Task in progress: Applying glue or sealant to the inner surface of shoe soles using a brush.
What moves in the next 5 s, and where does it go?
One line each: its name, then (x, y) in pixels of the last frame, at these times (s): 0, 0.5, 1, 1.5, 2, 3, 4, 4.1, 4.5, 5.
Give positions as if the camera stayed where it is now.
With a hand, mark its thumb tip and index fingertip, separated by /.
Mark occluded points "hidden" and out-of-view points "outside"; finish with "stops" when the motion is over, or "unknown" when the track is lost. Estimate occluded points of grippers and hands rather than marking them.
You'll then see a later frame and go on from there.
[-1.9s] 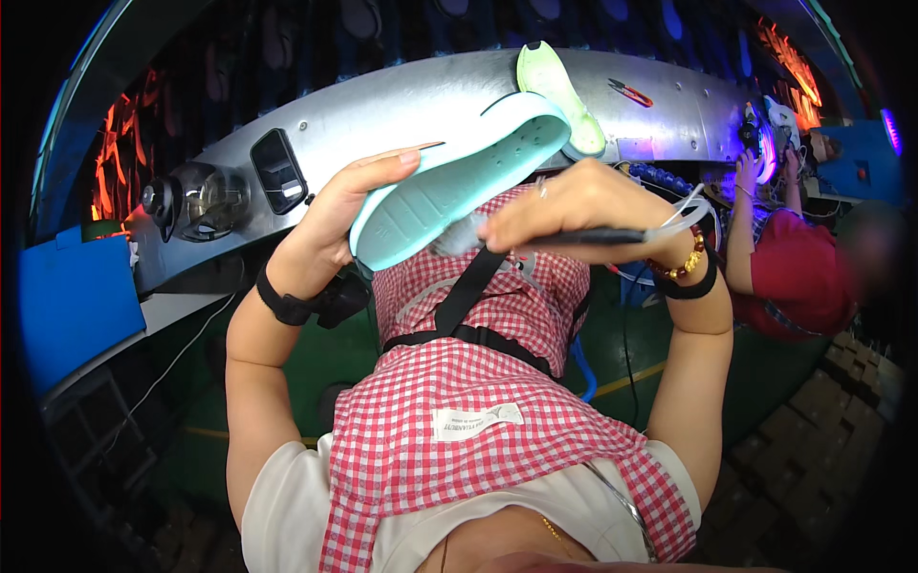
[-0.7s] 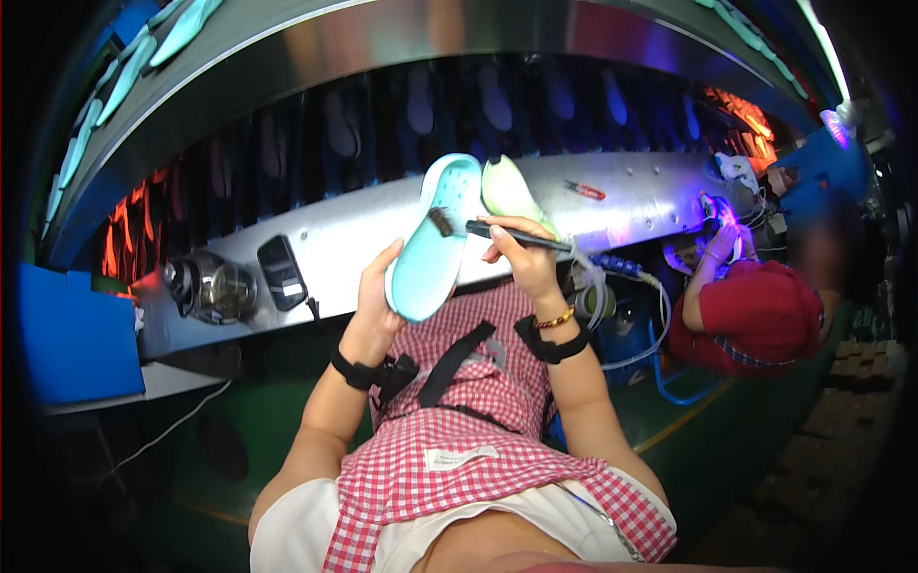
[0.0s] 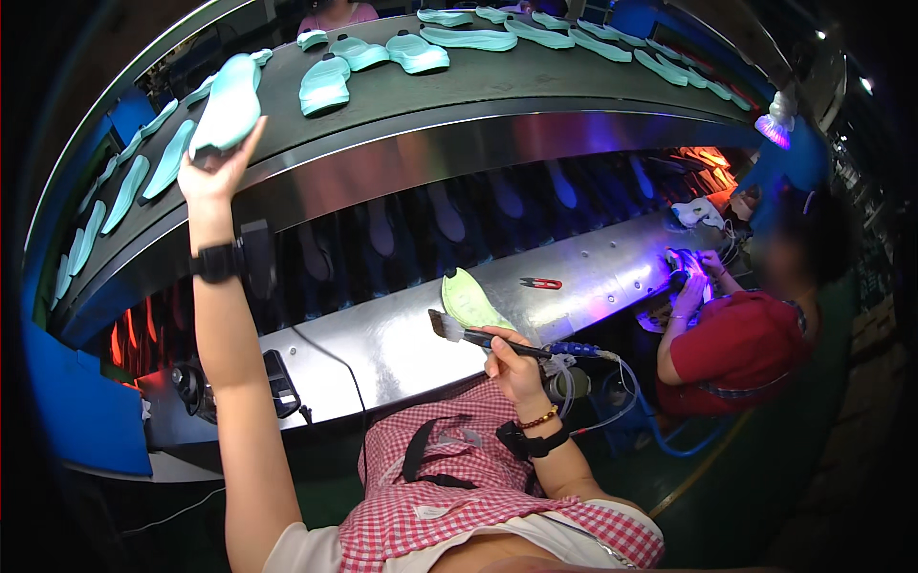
black glue brush with hose: (488, 338) (499, 339) (505, 333) (507, 334) (501, 333) (515, 339) (407, 372) (424, 394) (426, 383) (433, 383)
turquoise shoe sole: (324, 86) (320, 76) (306, 62) (302, 70) (399, 44) (297, 247) (384, 370) (369, 365) (388, 373) (355, 357)
turquoise shoe sole: (359, 54) (359, 54) (359, 54) (359, 54) (444, 37) (473, 45) hidden hidden hidden hidden
turquoise shoe sole: (417, 53) (417, 53) (408, 48) (389, 49) (466, 50) (510, 54) hidden hidden hidden hidden
turquoise shoe sole: (469, 39) (469, 39) (469, 39) (469, 39) (531, 39) (562, 57) hidden hidden hidden hidden
left hand: (189, 146)/(227, 121) (318, 107)/(319, 85) (397, 71)/(406, 48) (283, 105)/(282, 87) (382, 70)/(393, 61) (271, 305)/(300, 283) (338, 357)/(383, 342) (328, 351)/(378, 338) (341, 352)/(391, 333) (299, 354)/(362, 323)
right hand: (497, 342)/(486, 332) (504, 339)/(494, 332) (511, 333)/(501, 326) (512, 333)/(501, 328) (503, 334)/(494, 329) (509, 339)/(506, 328) (398, 381)/(394, 366) (416, 404)/(408, 393) (407, 392)/(400, 379) (429, 397)/(419, 382)

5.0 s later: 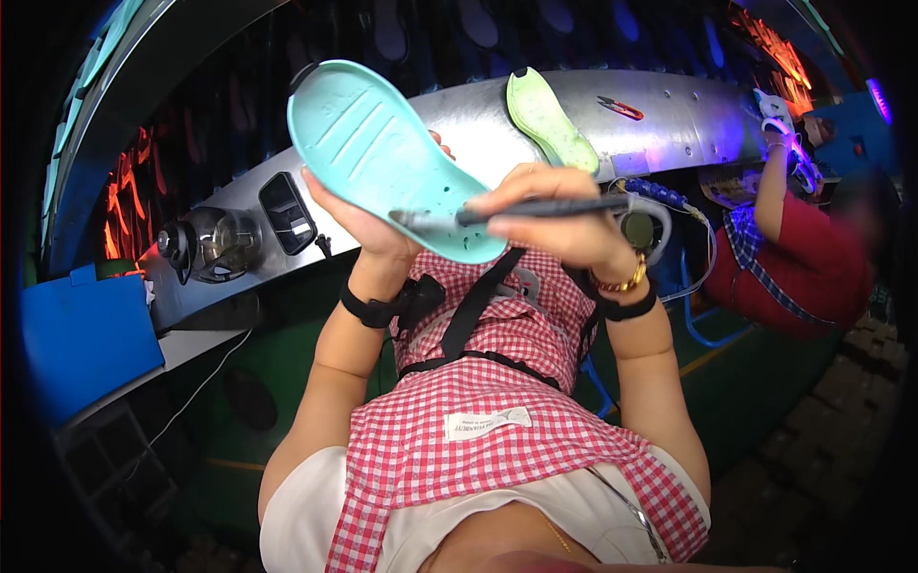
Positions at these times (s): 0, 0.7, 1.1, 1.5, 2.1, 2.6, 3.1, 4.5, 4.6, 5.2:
black glue brush with hose: (514, 211) (522, 236) (504, 238) (532, 242) (548, 233) (555, 288) (478, 262) (488, 250) (487, 246) (494, 244)
turquoise shoe sole: (390, 165) (350, 159) (402, 127) (483, 167) (449, 221) (387, 206) (392, 189) (364, 148) (364, 150) (358, 138)
left hand: (305, 172)/(402, 117) (249, 181)/(341, 92) (348, 159)/(424, 126) (412, 164)/(460, 162) (388, 189)/(425, 192) (285, 170)/(365, 154) (318, 175)/(406, 136) (305, 168)/(392, 117) (313, 164)/(397, 119) (293, 149)/(352, 110)
right hand: (504, 232)/(492, 207) (514, 250)/(500, 226) (495, 254)/(478, 229) (521, 282)/(501, 260) (550, 266)/(532, 248) (547, 297)/(538, 275) (468, 259)/(459, 243) (488, 246)/(474, 222) (489, 257)/(474, 233) (481, 266)/(469, 247)

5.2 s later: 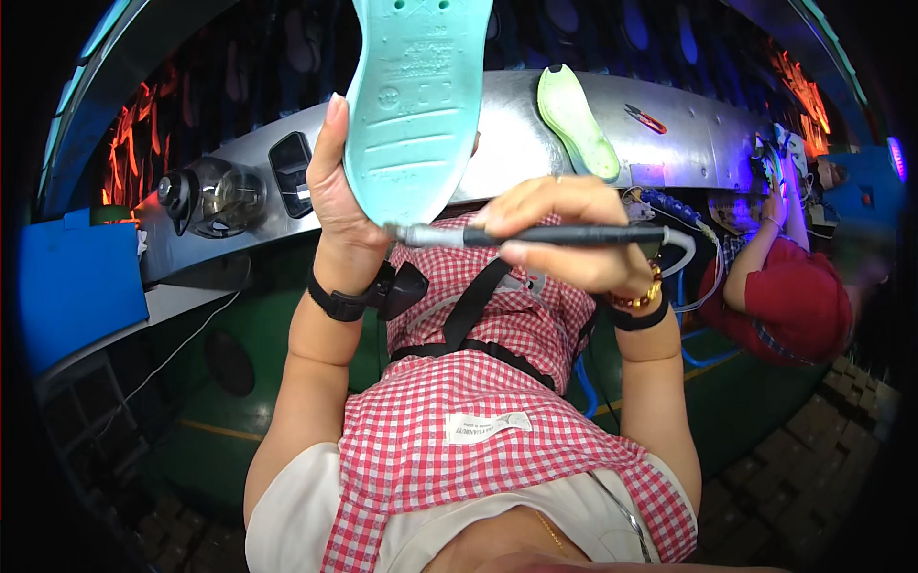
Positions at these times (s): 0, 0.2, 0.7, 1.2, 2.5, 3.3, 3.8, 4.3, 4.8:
black glue brush with hose: (528, 235) (538, 227) (575, 248) (579, 237) (559, 126) (481, 201) (617, 149) (628, 158) (613, 177)
turquoise shoe sole: (416, 103) (495, 128) (487, 195) (460, 185) (457, 142) (428, 130) hidden hidden hidden
left hand: (329, 105)/(397, 74) (403, 107)/(459, 110) (440, 163)/(470, 171) (416, 161)/(440, 163) (405, 149)/(450, 144) (384, 136)/(424, 133) unknown
right hand: (512, 255)/(503, 235) (533, 254)/(520, 230) (559, 263)/(538, 249) (562, 252)/(544, 231) (545, 133)/(540, 118) (488, 207)/(474, 180) (661, 161)/(627, 138) (625, 169)/(627, 147) (612, 185)/(615, 166)

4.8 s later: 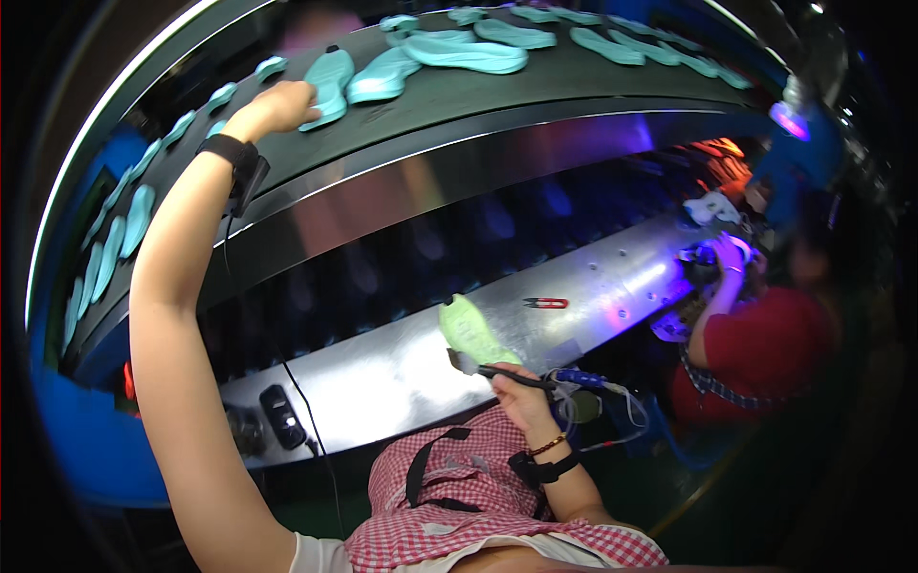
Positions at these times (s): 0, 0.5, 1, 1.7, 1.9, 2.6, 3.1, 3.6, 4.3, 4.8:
black glue brush with hose: (499, 374) (495, 360) (438, 395) (437, 435) (418, 393) (429, 445) (419, 421) (441, 460) (444, 440) (434, 411)
turquoise shoe sole: (328, 86) (282, 281) (407, 422) (380, 407) (398, 408) (327, 396) (335, 378) (411, 391) (397, 421) (388, 419)
left hand: (316, 117)/(306, 109) (266, 363)/(281, 328) (360, 406)/(418, 398) (338, 395)/(375, 376) (348, 391)/(394, 376) (278, 402)/(318, 356) (302, 402)/(344, 361) (362, 397)/(396, 391) (344, 416)/(376, 415) (334, 394)/(388, 376)
right hand: (499, 379)/(499, 365) (501, 363)/(496, 351) (441, 394)/(437, 385) (428, 442)/(423, 434) (412, 407)/(408, 394) (425, 449)/(412, 436) (424, 425)/(415, 414) (437, 472)/(422, 460) (453, 449)/(438, 441) (424, 424)/(419, 410)

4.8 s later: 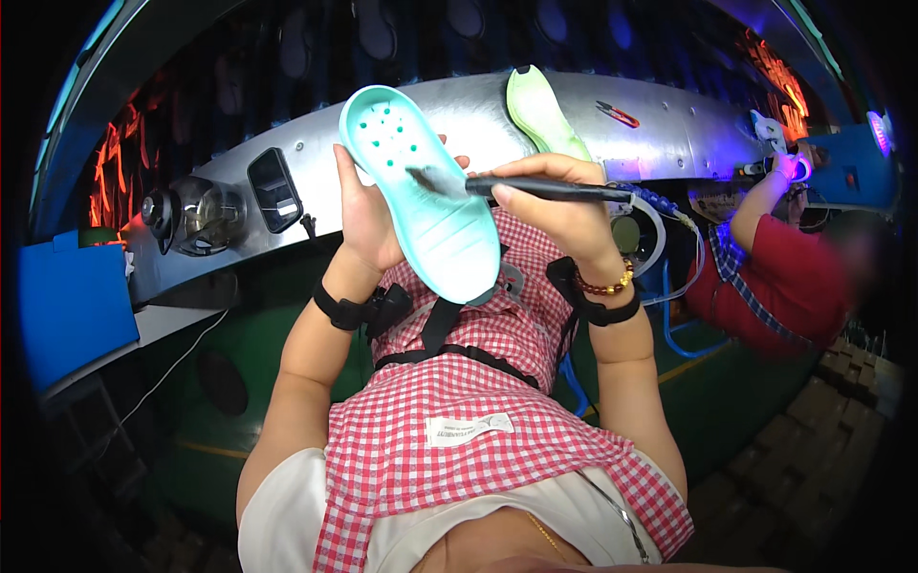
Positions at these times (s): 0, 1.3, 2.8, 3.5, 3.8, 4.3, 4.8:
black glue brush with hose: (516, 186) (507, 218) (529, 246) (560, 222) (507, 178) (514, 191) (579, 154)
turquoise shoe sole: (422, 193) (361, 139) (487, 182) (431, 169) (447, 143) (423, 127) hidden
left hand: (340, 147)/(436, 127) (251, 122)/(359, 64) (433, 152)/(464, 164) (386, 153)/(413, 158) (390, 141)/(432, 146) (375, 128)/(415, 125) unknown
right hand: (496, 204)/(490, 180) (517, 245)/(502, 218) (526, 266)/(504, 253) (548, 237)/(525, 214) (494, 186)/(480, 170) (493, 186)/(482, 163) (593, 164)/(580, 145)

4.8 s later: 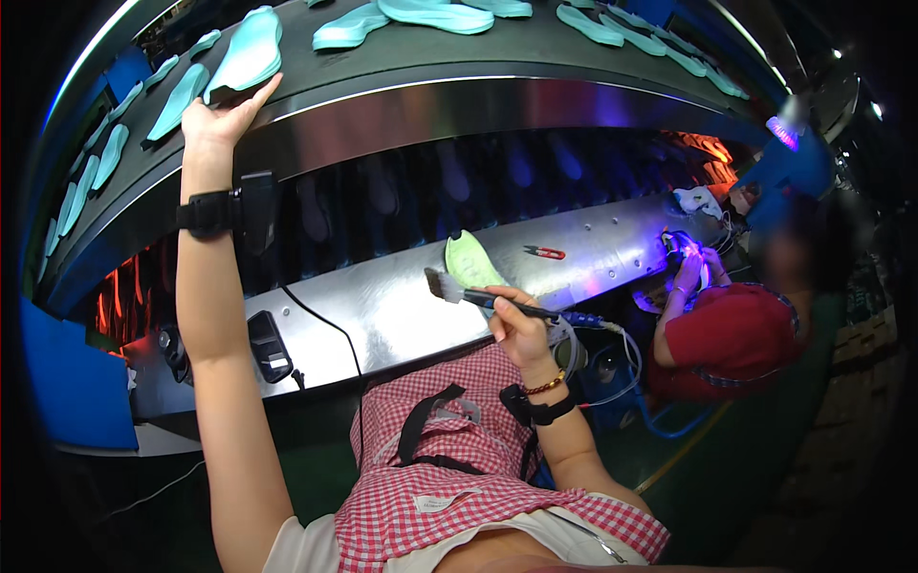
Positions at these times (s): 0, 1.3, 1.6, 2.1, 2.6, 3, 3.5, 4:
black glue brush with hose: (491, 299) (515, 307) (515, 301) (515, 296) (519, 300) (512, 304) (522, 293) (480, 307)
turquoise shoe sole: (245, 54) outside outside outside outside outside outside hidden
turquoise shoe sole: (349, 26) (332, 20) (322, 7) outside outside outside (292, 97) (363, 339)
turquoise shoe sole: (435, 13) outside outside outside outside (530, 2) hidden hidden
turquoise shoe sole: hidden outside outside outside outside (585, 16) hidden hidden
left hand: (213, 74)/(253, 64) (390, 6)/outside (329, 5)/(328, 0) (341, 0)/outside (365, 1)/outside (479, 5)/outside (220, 114)/(234, 94) (313, 327)/(377, 321)
right hand: (502, 304)/(491, 293) (518, 308)/(508, 300) (518, 303)/(509, 295) (521, 295)/(512, 289) (525, 301)/(516, 294) (518, 307)/(509, 297) (523, 297)/(521, 287) (482, 309)/(475, 295)

